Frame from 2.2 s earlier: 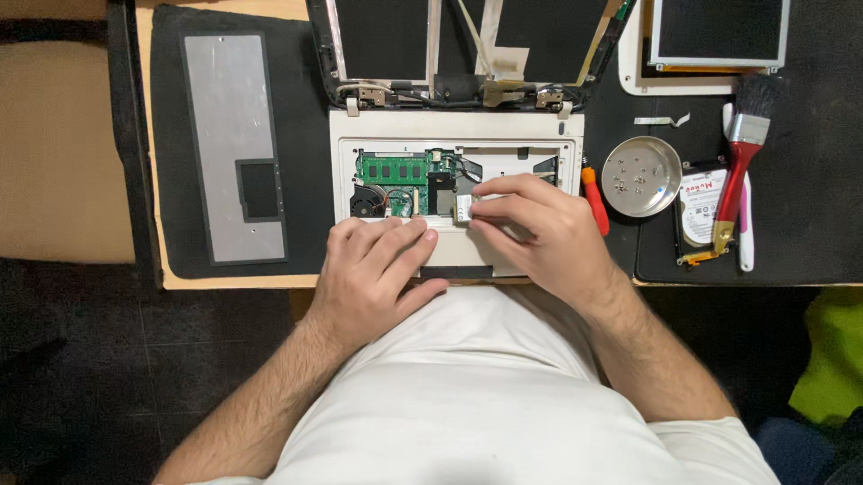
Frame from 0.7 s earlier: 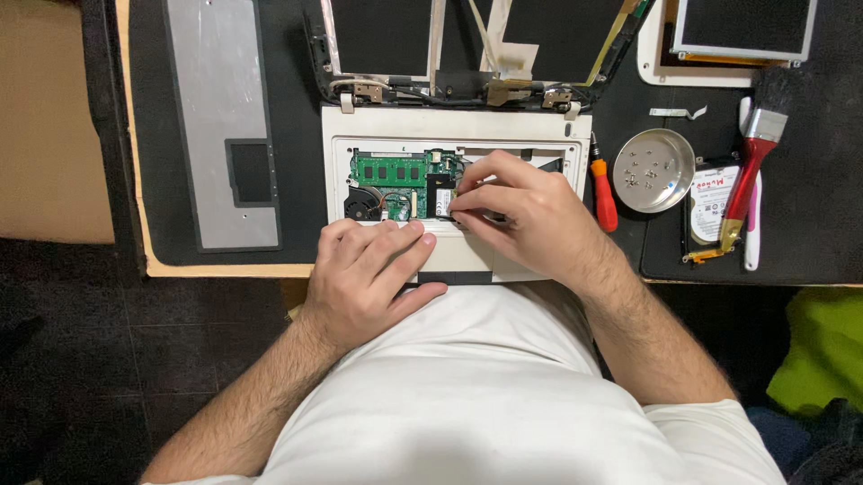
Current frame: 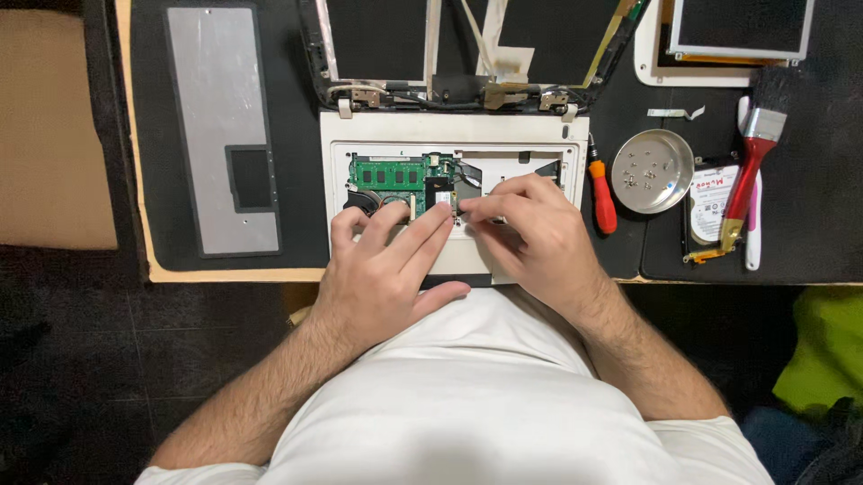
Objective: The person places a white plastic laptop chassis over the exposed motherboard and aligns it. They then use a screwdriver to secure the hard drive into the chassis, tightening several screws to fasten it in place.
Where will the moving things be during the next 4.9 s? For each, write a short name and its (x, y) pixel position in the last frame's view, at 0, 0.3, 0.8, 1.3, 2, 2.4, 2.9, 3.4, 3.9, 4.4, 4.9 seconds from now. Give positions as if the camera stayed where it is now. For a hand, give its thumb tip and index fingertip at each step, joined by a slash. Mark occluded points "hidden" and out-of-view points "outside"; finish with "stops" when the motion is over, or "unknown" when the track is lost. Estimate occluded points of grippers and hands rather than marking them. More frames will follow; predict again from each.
orange-red screwdriver: (601, 191) (601, 191) (601, 191) (601, 191) (601, 191) (600, 215) (747, 265) (730, 252) (709, 225) (704, 222) (721, 222)
left hand: (472, 282)/(448, 221) (468, 277)/(446, 219) (468, 272)/(448, 219) (479, 270)/(457, 212) (479, 265)/(458, 212) stops
right hand: (476, 215)/(468, 216) (478, 218)/(475, 222) (482, 216)/(490, 223) (477, 218)/(484, 226) (598, 224)/(615, 214) (598, 235)/(615, 222) (778, 252)/(748, 250) (727, 243)/(726, 239) (698, 213)/(728, 218) (691, 206)/(720, 211) (717, 205)/(744, 215)

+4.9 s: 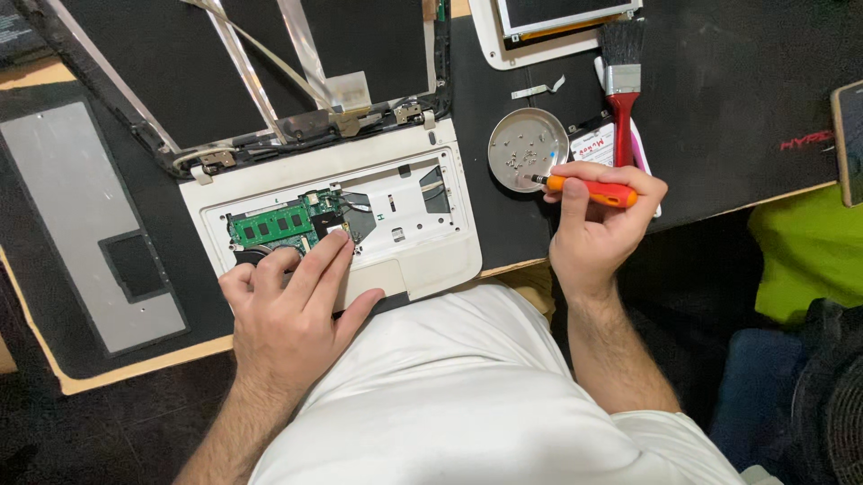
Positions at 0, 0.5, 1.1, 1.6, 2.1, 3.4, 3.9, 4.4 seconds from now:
small wireless card with white label: (337, 230) (334, 230) (331, 229) (330, 228) (329, 229) (322, 231) (326, 230) (319, 232)
orange-red screwdriver: (587, 190) (596, 182) (395, 189) (387, 201) (382, 205) hidden hidden (383, 210)
right hand: (577, 176)/(605, 178) (597, 168)/(620, 172) (366, 204)/(387, 175) (359, 213)/(382, 188) (354, 217)/(375, 192) (352, 215)/(346, 210) (338, 211)/(354, 216) (367, 216)/(359, 212)

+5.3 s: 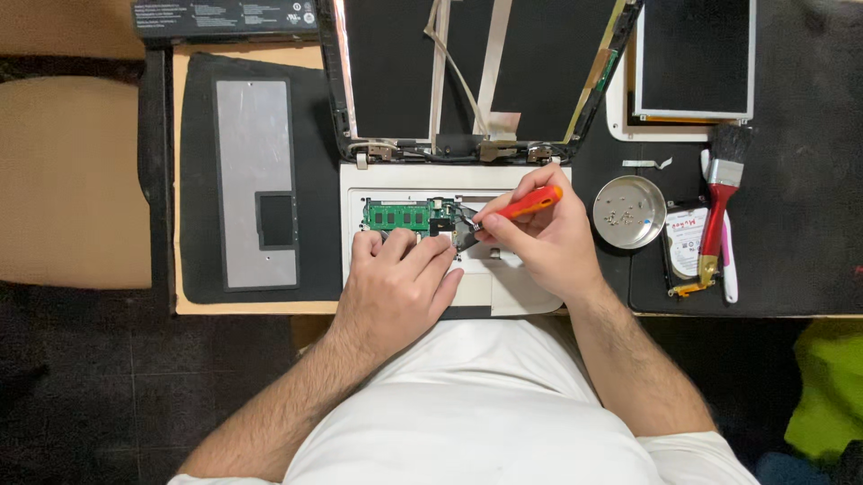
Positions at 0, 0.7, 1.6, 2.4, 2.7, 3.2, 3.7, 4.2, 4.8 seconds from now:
orange-red screwdriver: (518, 207) (512, 213) (510, 218) (505, 216) (507, 216) (491, 210) (489, 209) (493, 208) (484, 221)
right hand: (487, 220)/(515, 197) (481, 223)/(509, 202) (479, 230)/(505, 208) (477, 224)/(506, 205) (477, 225)/(506, 205) (466, 226)/(490, 189) (470, 225)/(493, 174) (471, 224)/(499, 178) (465, 233)/(478, 184)

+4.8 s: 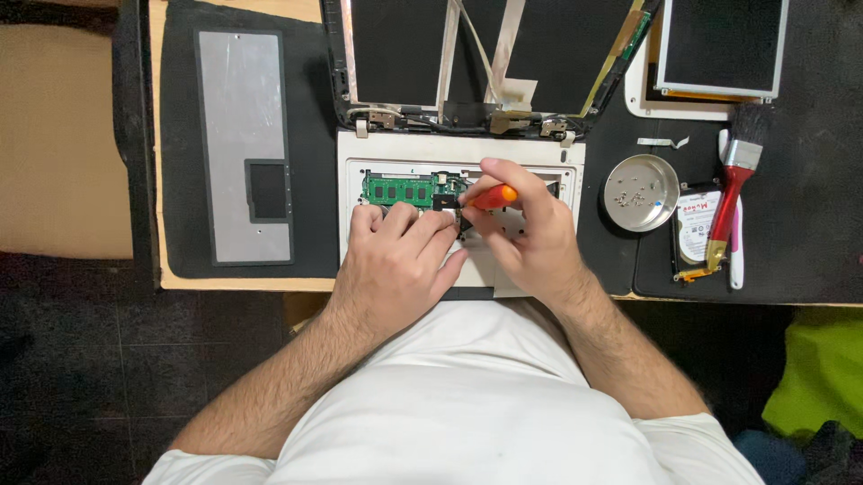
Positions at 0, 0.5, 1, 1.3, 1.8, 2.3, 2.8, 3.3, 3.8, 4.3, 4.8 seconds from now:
right hand: (470, 211)/(487, 158) (472, 209)/(487, 172) (466, 204)/(479, 175) (470, 203)/(487, 180) (465, 205)/(483, 180) (469, 207)/(499, 190) (461, 213)/(496, 194) (470, 210)/(497, 196) (469, 206)/(501, 193) (464, 209)/(489, 195) (467, 210)/(489, 198)

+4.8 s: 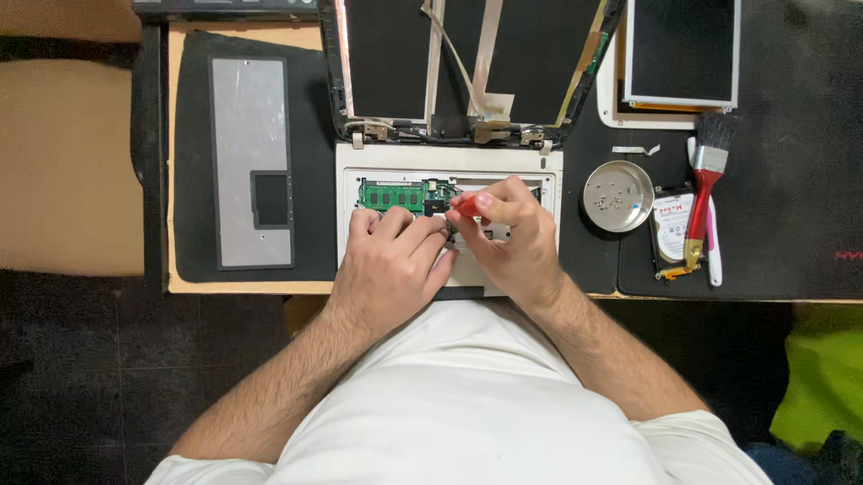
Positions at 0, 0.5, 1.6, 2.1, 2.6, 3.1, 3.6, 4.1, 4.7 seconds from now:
orange-red screwdriver: (467, 206) (558, 204) (585, 235) stops
hard drive in black caddy: (676, 228) (676, 228) (676, 228) (676, 228) (676, 228) (676, 228) (678, 221) (691, 231) (555, 236)
red-handled paintbrush: (705, 182) (705, 182) (705, 182) (705, 182) (705, 182) (720, 174) (735, 172) stops
pink and white toothbrush: (711, 221) (711, 221) (711, 221) (711, 221) (711, 221) (731, 211) (721, 181) (716, 195) (716, 195)
left hand: (453, 245)/(443, 240) (440, 241)/(439, 239) (464, 296)/(443, 245) (453, 268)/(433, 247) (442, 203)/(435, 207) (433, 193)/(432, 191) (445, 196)/(439, 197) stops
right hand: (455, 212)/(473, 196) (536, 212)/(590, 167) (586, 243)/(583, 238) (579, 252)/(579, 252) (538, 263)/(534, 262) (648, 253)/(684, 228) (647, 242)/(683, 225) (684, 245)/(705, 223) (549, 266)/(558, 227)

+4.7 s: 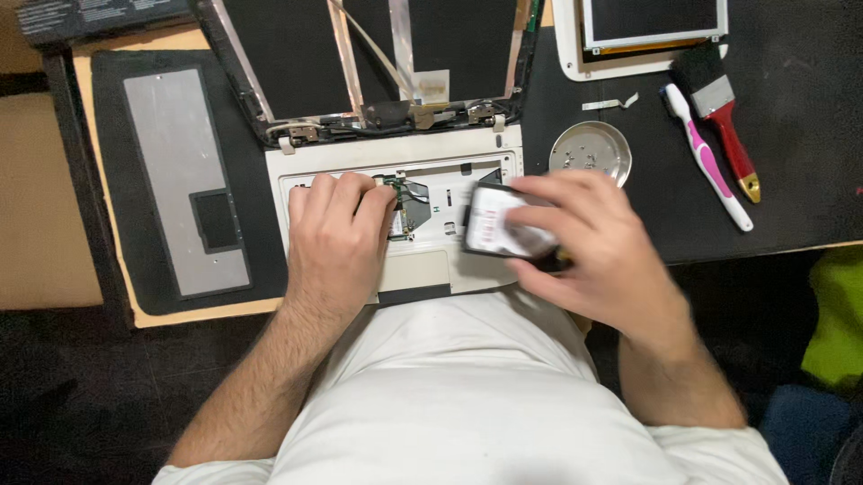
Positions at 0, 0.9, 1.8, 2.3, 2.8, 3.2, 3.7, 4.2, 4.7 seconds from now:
hard drive in black caddy: (512, 225) (456, 200) (447, 272) (460, 247) (458, 199) stops
left hand: (389, 194)/(386, 196) (390, 197)/(382, 203) (431, 258)/(429, 278) (422, 257)/(408, 205) (397, 210)/(390, 189) (392, 208)/(384, 186) (379, 202)/(384, 182) (415, 222)/(395, 186) (500, 273)/(477, 201)
right hand: (509, 259)/(512, 216) (463, 233)/(446, 207) (461, 266)/(462, 188) (449, 283)/(442, 241) (453, 235)/(445, 199) (455, 229)/(449, 204) (453, 226)/(439, 200) (478, 225)/(460, 213) (503, 260)/(504, 253)

